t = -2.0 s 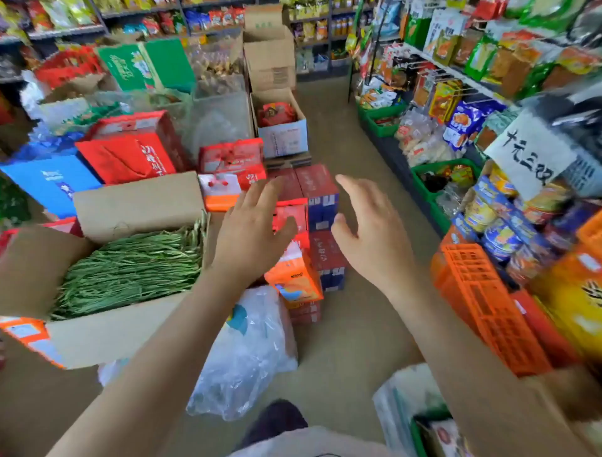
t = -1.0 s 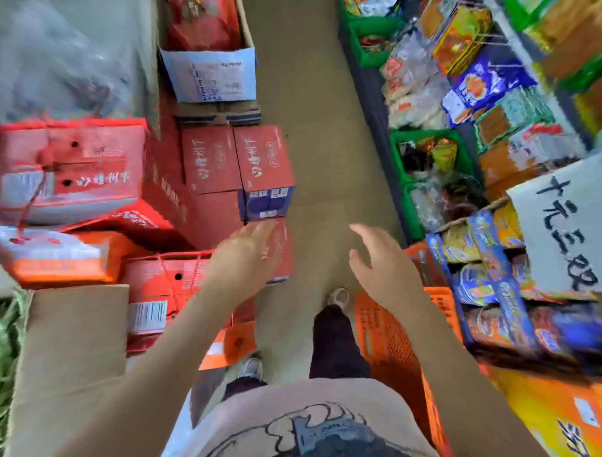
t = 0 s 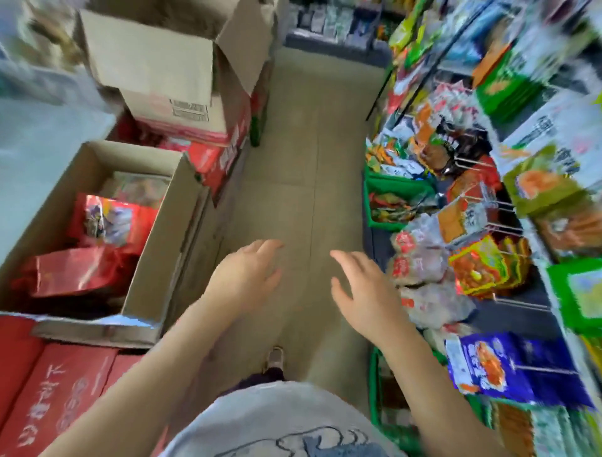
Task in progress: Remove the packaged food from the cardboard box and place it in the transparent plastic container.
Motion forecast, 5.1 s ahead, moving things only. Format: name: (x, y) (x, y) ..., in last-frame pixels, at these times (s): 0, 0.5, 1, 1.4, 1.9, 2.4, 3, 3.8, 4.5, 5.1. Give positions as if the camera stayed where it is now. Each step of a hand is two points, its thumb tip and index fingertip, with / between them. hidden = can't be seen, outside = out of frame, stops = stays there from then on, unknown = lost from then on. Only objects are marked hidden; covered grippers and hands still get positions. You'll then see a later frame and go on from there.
brown wrapped snack packet: hidden hidden hidden hidden outside outside (85, 44) outside outside outside
left hand: (276, 266)/(279, 239) (309, 94)/(308, 86) (214, 16)/(188, 1) (183, 24)/(155, 9) (183, 19)/(156, 11) outside (70, 49)/(81, 55) outside outside (0, 279)/outside
right hand: (336, 279)/(333, 253) (348, 99)/(345, 89) outside outside outside outside/(172, 4) (88, 33)/(87, 42) outside outside outside

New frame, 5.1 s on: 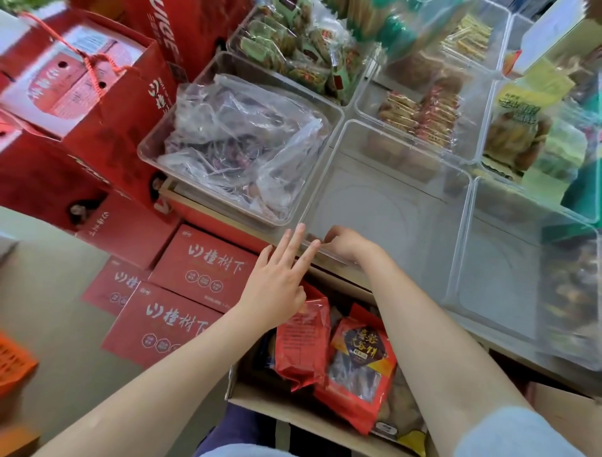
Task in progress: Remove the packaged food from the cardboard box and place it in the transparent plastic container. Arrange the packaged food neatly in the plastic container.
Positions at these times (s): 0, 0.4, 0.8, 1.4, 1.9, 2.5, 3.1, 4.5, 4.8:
brown wrapped snack packet: hidden hidden hidden outside outside (387, 238) (337, 235) hidden (335, 221)
left hand: (297, 286)/(313, 239) (412, 324)/(406, 302) outside outside outside (400, 258)/(407, 242) (334, 231)/(339, 235) outside outside
right hand: (317, 245)/(325, 242) (431, 316)/(426, 303) outside outside outside (444, 324)/(439, 291) (384, 260)/(390, 294) outside outside

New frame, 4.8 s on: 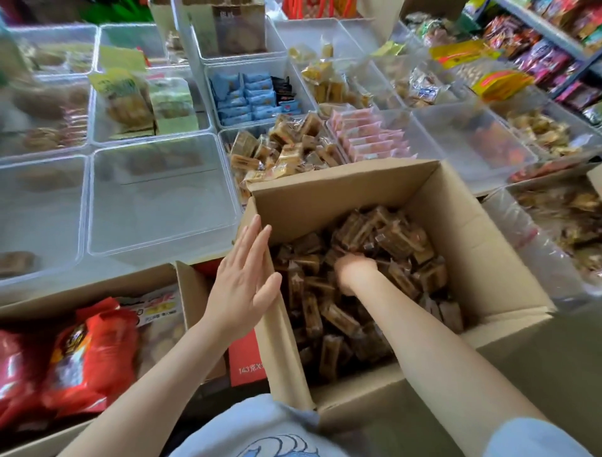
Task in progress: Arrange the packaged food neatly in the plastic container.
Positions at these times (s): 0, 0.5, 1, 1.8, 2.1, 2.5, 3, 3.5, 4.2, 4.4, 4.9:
brown wrapped snack packet: (14, 264) (14, 264) (14, 264) (14, 264) (14, 264) (14, 264) (12, 268) (13, 267) (18, 246) stops
brown wrapped snack packet: hidden hidden (189, 234) outside outside outside outside outside (4, 267) stops
left hand: (276, 270)/(268, 226) (276, 271)/(269, 226) (218, 269)/(204, 199) outside outside outside outside outside (35, 291)/(42, 265) (172, 275)/(182, 252) (279, 276)/(253, 222)
right hand: (351, 281)/(346, 276) (353, 287)/(347, 274) (241, 220)/(238, 217) outside outside outside/(22, 243) outside outside (16, 244)/(4, 248) (171, 213)/(162, 208) (309, 263)/(312, 260)

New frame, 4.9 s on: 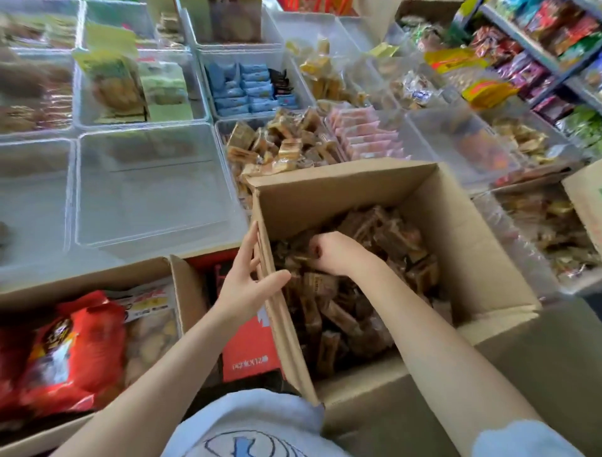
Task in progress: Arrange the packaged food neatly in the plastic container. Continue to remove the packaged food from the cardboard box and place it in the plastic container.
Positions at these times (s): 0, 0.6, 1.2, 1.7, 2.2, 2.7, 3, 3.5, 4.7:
brown wrapped snack packet: (3, 234) (3, 234) (3, 234) (3, 234) (3, 234) outside outside outside hidden
brown wrapped snack packet: hidden (315, 224) (96, 220) outside outside stops
left hand: (288, 272)/(260, 217) (300, 267)/(265, 213) (96, 237)/(90, 209) outside outside outside outside outside (288, 254)/(258, 203)
right hand: (311, 260)/(313, 256) (314, 225)/(317, 217) (119, 228)/(101, 200) outside outside outside outside outside (302, 206)/(299, 208)

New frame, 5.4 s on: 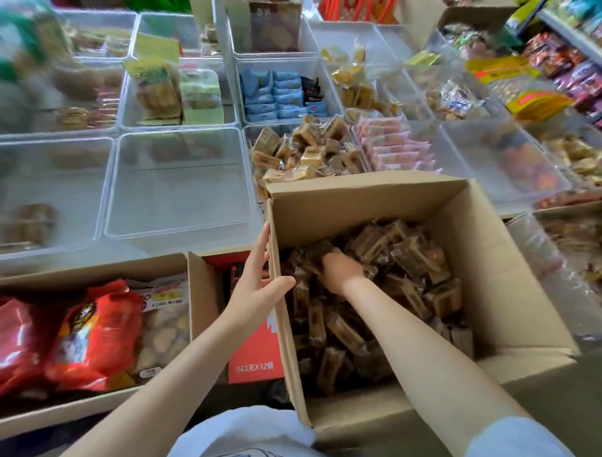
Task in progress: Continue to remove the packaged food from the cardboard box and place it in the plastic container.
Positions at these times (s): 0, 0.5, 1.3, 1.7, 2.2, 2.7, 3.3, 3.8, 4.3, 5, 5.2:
brown wrapped snack packet: (36, 214) (36, 214) (36, 214) (36, 214) (36, 214) (36, 214) (36, 214) (38, 219) (37, 223) (41, 201) (41, 201)
brown wrapped snack packet: hidden (302, 214) outside (5, 221) (15, 240) (19, 243) (23, 239) stops
left hand: (291, 276)/(272, 218) (268, 256)/(269, 219) outside outside outside outside outside outside outside (79, 261)/(112, 250) (229, 263)/(223, 225)
right hand: (323, 271)/(324, 261) (319, 212)/(317, 212) outside (9, 227)/(17, 216) (0, 236)/(29, 222) (8, 236)/(24, 219) (4, 230)/(27, 193) (16, 227)/(26, 209) outside/(30, 212) (75, 201)/(78, 204) (248, 201)/(247, 203)

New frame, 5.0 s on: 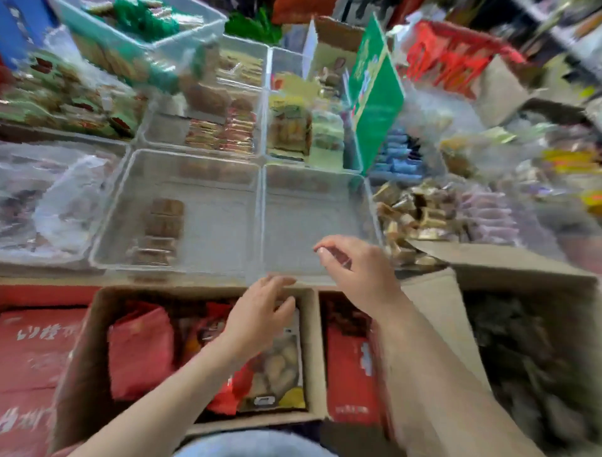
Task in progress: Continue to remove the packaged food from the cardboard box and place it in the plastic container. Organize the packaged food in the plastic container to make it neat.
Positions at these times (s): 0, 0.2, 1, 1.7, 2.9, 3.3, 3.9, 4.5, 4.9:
brown wrapped snack packet: hidden hidden (434, 339) (434, 321) (166, 196) (148, 223) (150, 214) (151, 219) (149, 220)
left hand: (292, 299)/(292, 285) (436, 328)/(413, 286) (484, 353)/(448, 301) (463, 352)/(438, 300) (127, 236)/(115, 210) (129, 240)/(120, 218) (132, 235)/(121, 213) (136, 237)/(122, 211) (132, 243)/(115, 213)
right hand: (320, 250)/(314, 251) (470, 278)/(462, 278) (434, 331)/(431, 312) (432, 328)/(429, 306) (174, 190)/(173, 193) (150, 214)/(161, 216) (145, 214)/(166, 214) (150, 223)/(157, 210) (156, 220)/(158, 212)

